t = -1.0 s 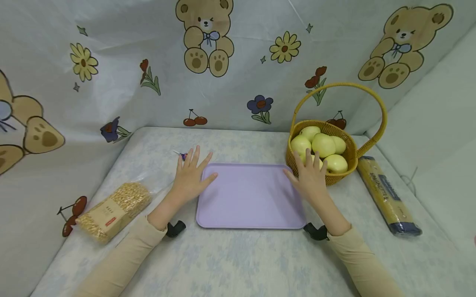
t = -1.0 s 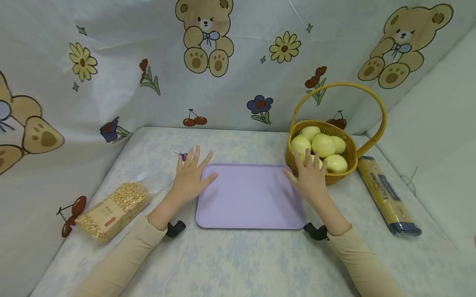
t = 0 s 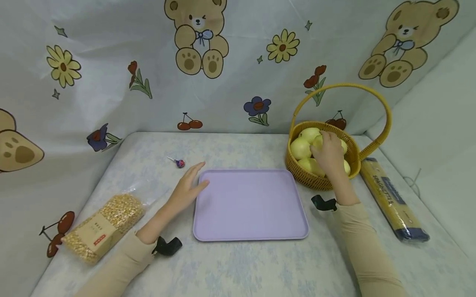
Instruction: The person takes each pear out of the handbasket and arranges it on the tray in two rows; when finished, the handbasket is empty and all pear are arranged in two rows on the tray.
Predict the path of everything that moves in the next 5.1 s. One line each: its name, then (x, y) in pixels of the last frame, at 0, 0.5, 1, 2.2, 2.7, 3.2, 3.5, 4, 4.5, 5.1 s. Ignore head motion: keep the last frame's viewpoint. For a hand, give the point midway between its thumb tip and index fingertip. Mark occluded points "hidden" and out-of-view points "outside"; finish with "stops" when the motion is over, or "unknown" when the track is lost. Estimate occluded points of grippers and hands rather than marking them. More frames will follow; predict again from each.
pale yellow pear: (320, 145) (321, 146) (322, 146) (261, 159) (228, 176) (222, 177) stops
right hand: (320, 140) (325, 144) (327, 140) (264, 156) (231, 171) (224, 172) (222, 173) (222, 172) (223, 171) (237, 157)

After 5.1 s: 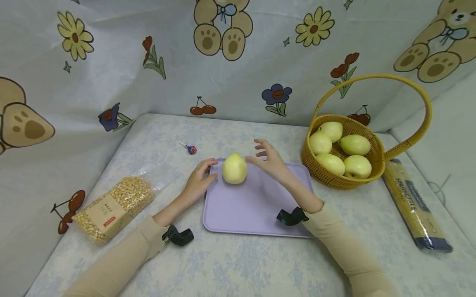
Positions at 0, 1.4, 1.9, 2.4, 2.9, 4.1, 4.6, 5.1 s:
pale yellow pear: (330, 164) (330, 164) (330, 159) (335, 146) (291, 161) (266, 171) stops
right hand: (254, 149) (334, 155) (333, 152) (342, 138) (299, 154) (272, 164) (272, 165) (280, 157)

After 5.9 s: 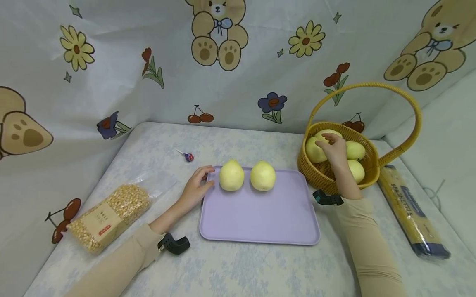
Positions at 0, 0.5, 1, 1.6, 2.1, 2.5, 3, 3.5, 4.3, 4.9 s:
pale yellow pear: (315, 149) (316, 149) (316, 151) (323, 145) (296, 172) (292, 180) stops
right hand: (323, 137) (321, 146) (320, 147) (330, 141) (302, 169) (295, 177) (294, 177) (295, 177) (299, 170) (348, 155)

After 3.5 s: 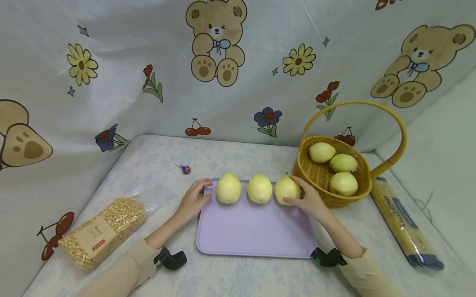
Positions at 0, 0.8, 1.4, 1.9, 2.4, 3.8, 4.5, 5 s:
pale yellow pear: (343, 184) (343, 184) (343, 184) (342, 180) (341, 177) (230, 225) (227, 228) (226, 228)
right hand: (291, 187) (295, 180) (341, 166) (341, 176) (342, 170) (227, 225) (224, 229) (223, 228)

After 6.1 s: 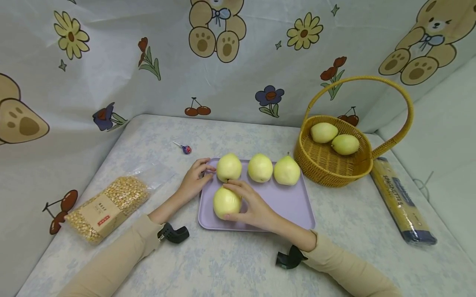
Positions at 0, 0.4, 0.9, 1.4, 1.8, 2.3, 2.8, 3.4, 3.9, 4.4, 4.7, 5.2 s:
pale yellow pear: (345, 144) (345, 144) (345, 144) (345, 144) (342, 147) (343, 152) (337, 145) (286, 182) (267, 203) (264, 204) stops
right hand: (226, 202) (239, 185) (313, 127) (345, 127) (347, 141) (348, 149) (342, 138) (291, 173) (271, 195) (266, 194) stops

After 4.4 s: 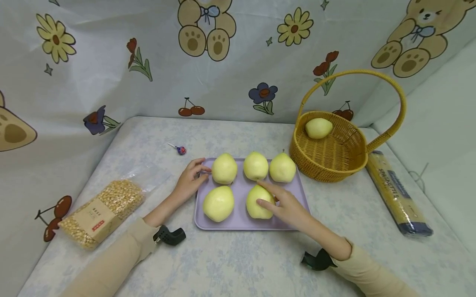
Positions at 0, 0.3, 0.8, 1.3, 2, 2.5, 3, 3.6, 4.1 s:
right hand: (261, 193) (259, 195) (258, 195) (278, 168) (330, 106) (321, 120) (318, 123) (317, 122) (327, 125)

